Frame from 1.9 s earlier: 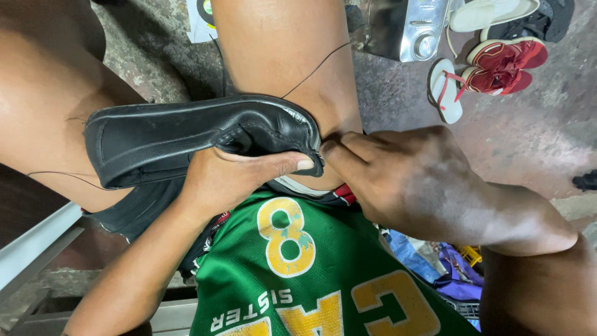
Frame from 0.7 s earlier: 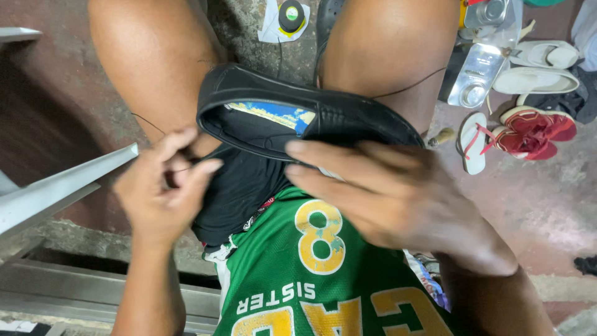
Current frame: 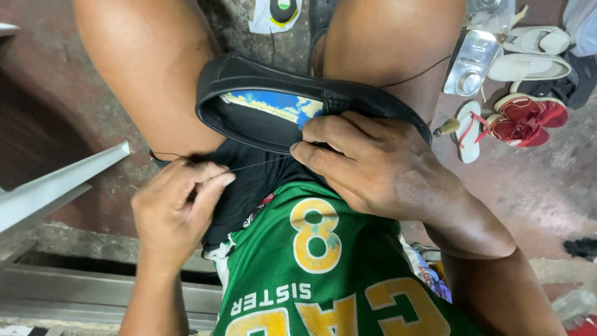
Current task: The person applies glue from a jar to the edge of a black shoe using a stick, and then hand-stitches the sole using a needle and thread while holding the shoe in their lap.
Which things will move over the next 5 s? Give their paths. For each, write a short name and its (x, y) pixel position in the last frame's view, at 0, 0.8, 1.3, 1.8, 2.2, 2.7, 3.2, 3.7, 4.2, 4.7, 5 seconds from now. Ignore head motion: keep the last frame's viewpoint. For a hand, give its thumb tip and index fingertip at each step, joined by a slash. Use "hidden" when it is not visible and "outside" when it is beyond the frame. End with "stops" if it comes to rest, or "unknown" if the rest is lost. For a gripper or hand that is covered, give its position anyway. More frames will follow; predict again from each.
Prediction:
black leather loafer: (312, 107) (295, 133) (300, 132) (294, 130) (293, 132) (289, 129) (282, 132) (282, 136) (276, 137) (341, 132) (341, 132)
wooden-handled stitching awl: (447, 128) (471, 147) (464, 159) (447, 158) (445, 155) (429, 155) (451, 152) (451, 158) (451, 162) (483, 181) (486, 178)
black sewing thread: (252, 165) (387, 92) (386, 89) (382, 89) (380, 89) (378, 89) (363, 82) (371, 83) (399, 165) (370, 77) (399, 77)
left hand: (230, 177)/(215, 174) (288, 154)/(312, 142) (309, 153)/(323, 140) (311, 155)/(324, 137) (307, 154)/(320, 137) (304, 151)/(317, 135) (288, 158)/(303, 142) (282, 156)/(296, 141) (243, 151)/(252, 143) (422, 209)/(433, 175) (446, 174)/(453, 162)
right hand: (319, 167)/(301, 150) (436, 163)/(435, 138) (452, 182)/(445, 162) (446, 196)/(428, 162) (448, 198)/(430, 161) (428, 185)/(417, 161) (431, 172)/(427, 161) (409, 179)/(446, 170) (422, 174)/(477, 164) (417, 200)/(462, 185) (407, 214)/(424, 182)

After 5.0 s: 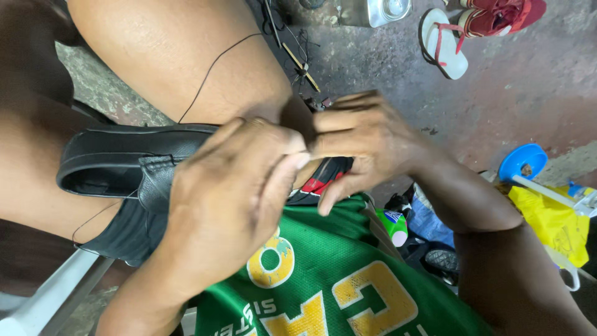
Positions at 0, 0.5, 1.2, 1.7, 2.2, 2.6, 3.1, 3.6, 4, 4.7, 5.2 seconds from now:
black leather loafer: (163, 168) (163, 168) (163, 168) (163, 168) (163, 168) (163, 168) (163, 168) (173, 155) (168, 157) (172, 166) (179, 159)
wooden-handled stitching awl: (338, 143) (313, 143) (375, 124) (362, 132) (359, 160) (357, 177) (344, 192) (329, 124) (323, 132) stops
black sewing thread: (209, 73) (283, 172) (350, 155) (298, 157) (359, 93) (328, 187) (320, 137) (195, 165) (115, 182) (53, 211) (22, 212)
left hand: (298, 157)/(291, 143) (233, 151)/(220, 106) (304, 173)/(324, 111) (330, 193)/(326, 70) (328, 205)/(321, 68) (325, 200)/(321, 66) (169, 218)/(155, 168) (185, 209)/(154, 210) (136, 205)/(120, 203) (48, 217)/(19, 216) (155, 186)/(122, 206)
right hand: (319, 195)/(330, 151) (304, 168)/(303, 167) (387, 138)/(370, 147) (317, 159)/(326, 151) outside/(542, 2) (361, 163)/(348, 143) (311, 237)/(314, 155) (291, 164)/(285, 103) (287, 162)/(282, 104) (284, 169)/(280, 116) (283, 171)/(277, 114)

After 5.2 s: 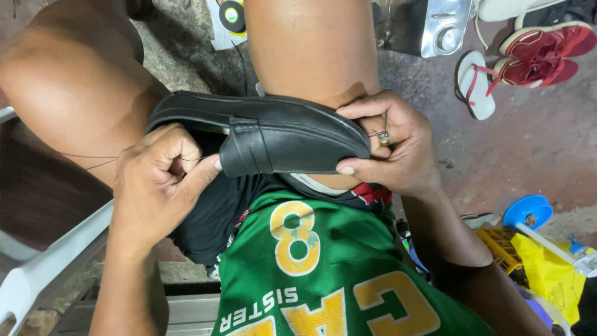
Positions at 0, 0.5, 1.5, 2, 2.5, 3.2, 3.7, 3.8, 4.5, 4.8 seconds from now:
black leather loafer: (259, 134) (262, 136) (264, 140) (257, 147) (252, 124) (270, 146) (233, 125) (232, 122) (227, 124) (225, 125)
wooden-handled stitching awl: (383, 137) (370, 152) (360, 155) (362, 154) (399, 166) (408, 120) (376, 153) (370, 160) (323, 208) (323, 203)
black sewing thread: (93, 159) (104, 166) (118, 165) (106, 174) (128, 151) stops
left hand: (215, 159)/(182, 172) (210, 147)/(178, 172) (229, 149)/(217, 166) (205, 160)/(193, 173) (345, 195)/(336, 134) (208, 128)/(192, 129) (317, 181)/(316, 166) (309, 184)/(312, 168) (304, 184)/(310, 169) (310, 182)/(311, 167)
right hand: (339, 166)/(346, 112) (327, 187)/(328, 122) (321, 184)/(322, 132) (324, 187)/(321, 137) (413, 132)/(398, 149) (402, 104)/(390, 127) (385, 174)/(367, 166) (366, 198)/(354, 180) (355, 220)/(333, 199) (368, 227)/(336, 197)

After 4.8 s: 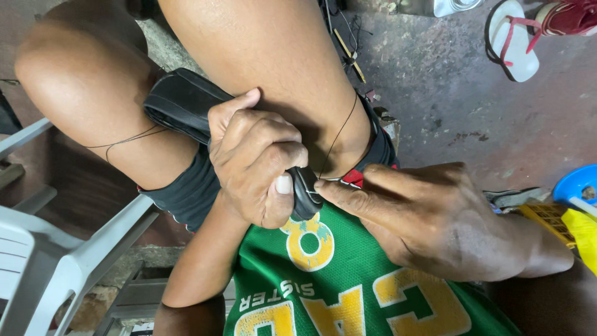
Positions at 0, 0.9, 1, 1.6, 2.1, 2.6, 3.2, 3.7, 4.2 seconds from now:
black leather loafer: (205, 114) (199, 112) (239, 137) (230, 134) (227, 131) (223, 135) (225, 135) (273, 131) (285, 129)
wooden-handled stitching awl: (315, 192) hidden hidden (327, 161) (319, 170) (328, 169) (386, 155) (419, 114) (425, 103)
black sewing thread: (126, 140) (126, 140) (126, 140) (126, 140) (126, 140) (126, 140) (126, 140) (144, 174) hidden
left hand: (295, 170)/(300, 154) (286, 182)/(285, 144) (228, 199)/(211, 145) (258, 202)/(269, 144) (293, 188)/(288, 162) (309, 182)/(295, 158) (246, 187)/(231, 148) (174, 171)/(142, 161) (53, 208)/(34, 208)
right hand: (366, 217)/(326, 186) (346, 189)/(321, 175) (354, 184)/(331, 171) (352, 171)/(326, 154) (349, 178)/(321, 162) (366, 192)/(336, 164) (359, 149)/(367, 145) (394, 131)/(386, 120) (403, 121)/(397, 111)

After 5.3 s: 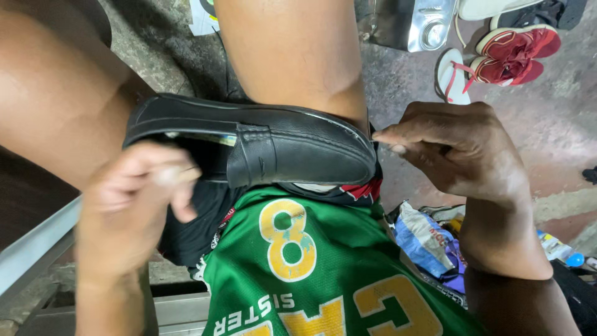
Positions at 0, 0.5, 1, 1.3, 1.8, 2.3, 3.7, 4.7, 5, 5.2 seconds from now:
black leather loafer: (252, 145) (228, 151) (229, 152) (224, 147) (226, 146) (219, 157) (233, 131) (261, 143) stops
wooden-handled stitching awl: (392, 142) (349, 148) hidden hidden hidden (390, 140) (363, 184) (440, 102) (418, 128) (401, 148)
black sewing thread: (191, 179) (353, 124) (356, 115) (358, 123) (361, 138) (363, 153) (359, 182) (401, 130) (358, 221) (405, 212)
left hand: (170, 171)/(186, 169) (252, 167)/(261, 146) (249, 168)/(264, 145) (244, 160)/(258, 140) (235, 164)/(240, 146) (203, 180)/(206, 169) (330, 179)/(325, 164) (379, 231)/(392, 124) (382, 225)/(390, 119) (387, 220)/(393, 112)
right hand: (394, 146)/(379, 133) (385, 165)/(370, 152) (372, 164)/(353, 145) (358, 158)/(354, 146) (350, 161)/(362, 141) (379, 158)/(431, 136) (327, 211)/(350, 194) (423, 102)/(426, 104) (542, 85)/(521, 90) (388, 186)/(378, 171)

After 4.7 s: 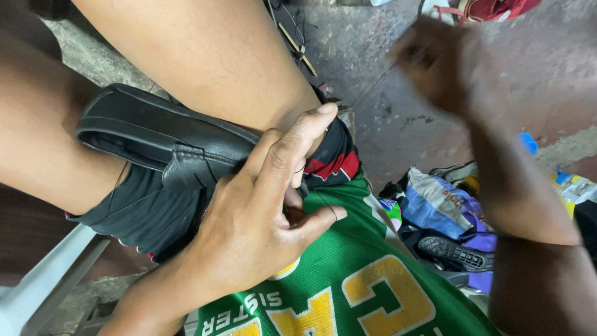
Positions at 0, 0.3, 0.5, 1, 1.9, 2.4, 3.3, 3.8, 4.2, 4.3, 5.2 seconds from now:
black leather loafer: (182, 145) (182, 145) (182, 145) (182, 145) (183, 148) (188, 156) (194, 160) (184, 154) (184, 164) (181, 165) (178, 161)
wooden-handled stitching awl: (420, 58) (395, 93) (376, 118) (323, 192) (331, 157) (331, 162) (332, 189) (324, 188) (335, 173) (325, 143) (290, 132)
black sewing thread: (359, 101) (333, 205) (334, 201) hidden hidden hidden (68, 187) (66, 184) (67, 191) stops
left hand: (340, 217)/(323, 100) (339, 211)/(319, 96) (344, 205)/(320, 87) (151, 202)/(125, 174) (155, 183)/(143, 178) unknown
right hand: (402, 61)/(405, 63) (543, 14)/(521, 25) (367, 163)/(354, 148) (286, 231)/(295, 156) (295, 194)/(299, 129) (299, 193)/(299, 141) (313, 237)/(294, 147) (311, 220)/(302, 186) (341, 161)/(338, 181) (330, 159)/(329, 180) (311, 147)/(317, 172)

